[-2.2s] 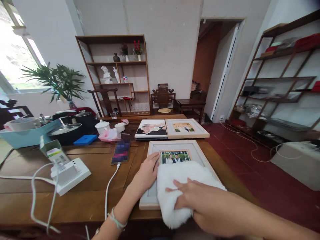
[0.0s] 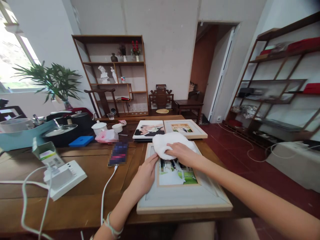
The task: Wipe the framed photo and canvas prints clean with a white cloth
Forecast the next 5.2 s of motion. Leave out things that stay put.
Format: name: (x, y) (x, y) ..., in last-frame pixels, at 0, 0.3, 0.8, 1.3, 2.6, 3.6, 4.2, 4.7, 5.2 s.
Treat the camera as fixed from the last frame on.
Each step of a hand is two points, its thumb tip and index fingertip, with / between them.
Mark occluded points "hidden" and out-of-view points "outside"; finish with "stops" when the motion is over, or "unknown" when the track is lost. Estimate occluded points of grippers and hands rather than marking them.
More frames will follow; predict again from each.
fluffy white cloth: (173, 145) (195, 144) (188, 145) (203, 185) (194, 162) (191, 178) (186, 153) (186, 175) (184, 145)
right hand: (179, 152)/(167, 155) (204, 152)/(190, 153) (194, 156)/(179, 151) (221, 212)/(195, 206) (202, 181)/(182, 170) (206, 204)/(177, 192) (192, 166)/(175, 164) (200, 198)/(175, 190) (188, 156)/(172, 153)

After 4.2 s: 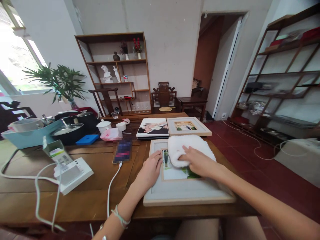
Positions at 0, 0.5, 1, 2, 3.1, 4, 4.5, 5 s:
fluffy white cloth: (190, 151) (190, 173) (188, 143) (186, 133) (185, 140) (183, 145) (177, 162) (207, 170)
left hand: (162, 160)/(166, 157) (162, 161)/(165, 156) (163, 160)/(166, 156) (162, 160)/(165, 156) (162, 160)/(165, 154) (161, 159)/(164, 153) (161, 157)/(160, 146) (162, 160)/(163, 153)
right hand: (196, 163)/(179, 162) (205, 196)/(179, 187) (192, 153)/(176, 151) (193, 146)/(174, 141) (190, 153)/(173, 147) (185, 158)/(169, 149) (179, 182)/(163, 181) (227, 189)/(204, 196)

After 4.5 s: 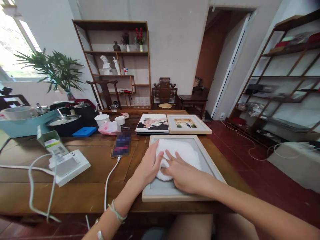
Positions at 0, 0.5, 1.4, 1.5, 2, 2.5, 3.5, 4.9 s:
fluffy white cloth: (177, 159) (207, 167) (167, 138) (171, 138) (202, 139) (216, 173) (205, 165) (192, 164)
left hand: (161, 152)/(160, 141) (161, 155)/(163, 149) (169, 166)/(167, 151) (169, 166)/(167, 152) (167, 163)/(164, 149) (164, 160)/(164, 149) (162, 157)/(164, 151) (162, 157)/(164, 152)
right hand: (179, 178)/(162, 176) (227, 186)/(203, 192) (172, 146)/(162, 150) (176, 146)/(166, 149) (211, 148)/(198, 150) (246, 179)/(222, 182) (214, 186)/(193, 178) (197, 184)/(176, 172)

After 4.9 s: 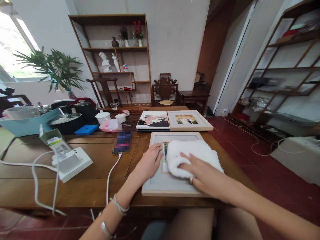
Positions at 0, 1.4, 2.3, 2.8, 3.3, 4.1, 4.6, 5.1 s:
fluffy white cloth: (193, 159) (187, 135) (188, 134) (176, 148) (189, 164) (220, 122) (167, 135) (200, 136)
left hand: (162, 153)/(165, 149) (162, 154)/(164, 145) (159, 153)/(164, 145) (158, 147)/(160, 138) (156, 148)/(161, 144) (164, 156)/(163, 148) (165, 156)/(166, 148) (165, 156)/(163, 147)
right hand: (197, 179)/(176, 168) (185, 148)/(172, 142) (186, 147)/(173, 139) (176, 164)/(165, 167) (202, 184)/(180, 191) (218, 129)/(216, 124) (173, 142)/(159, 143) (209, 146)/(194, 147)

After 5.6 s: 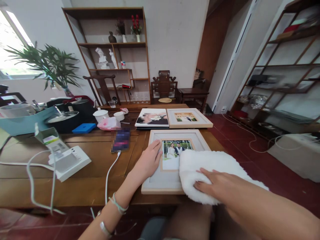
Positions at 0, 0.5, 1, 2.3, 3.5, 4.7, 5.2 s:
fluffy white cloth: (213, 175) (194, 129) (204, 169) (197, 143) (189, 135) (190, 175) (184, 137)
right hand: (230, 203)/(193, 191) (199, 139)/(184, 134) (241, 181)/(210, 184) (200, 158)/(183, 148) (189, 149)/(174, 145) (210, 196)/(186, 200) (182, 148)/(169, 142)

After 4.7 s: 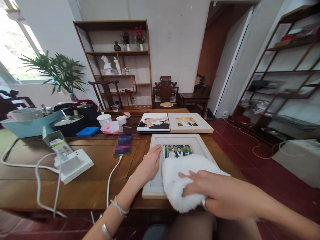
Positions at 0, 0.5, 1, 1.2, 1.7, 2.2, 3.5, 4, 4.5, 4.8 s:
fluffy white cloth: (190, 180) (185, 142) (179, 159) (183, 170) (214, 163) (168, 136) (211, 154) (207, 146) (218, 167) (212, 165)
left hand: (159, 155)/(164, 148) (162, 153)/(164, 143) (160, 150)/(160, 140) (162, 151)/(161, 142) (164, 157)/(164, 148) (163, 157)/(165, 150) (163, 157)/(165, 153) stops
right hand: (210, 201)/(186, 204) (183, 152)/(169, 147) (176, 179)/(163, 180) (189, 190)/(170, 193) (214, 166)/(204, 158) (174, 143)/(164, 145) (216, 166)/(202, 169) (211, 154)/(195, 152) (226, 182)/(208, 184) (221, 181)/(197, 170)

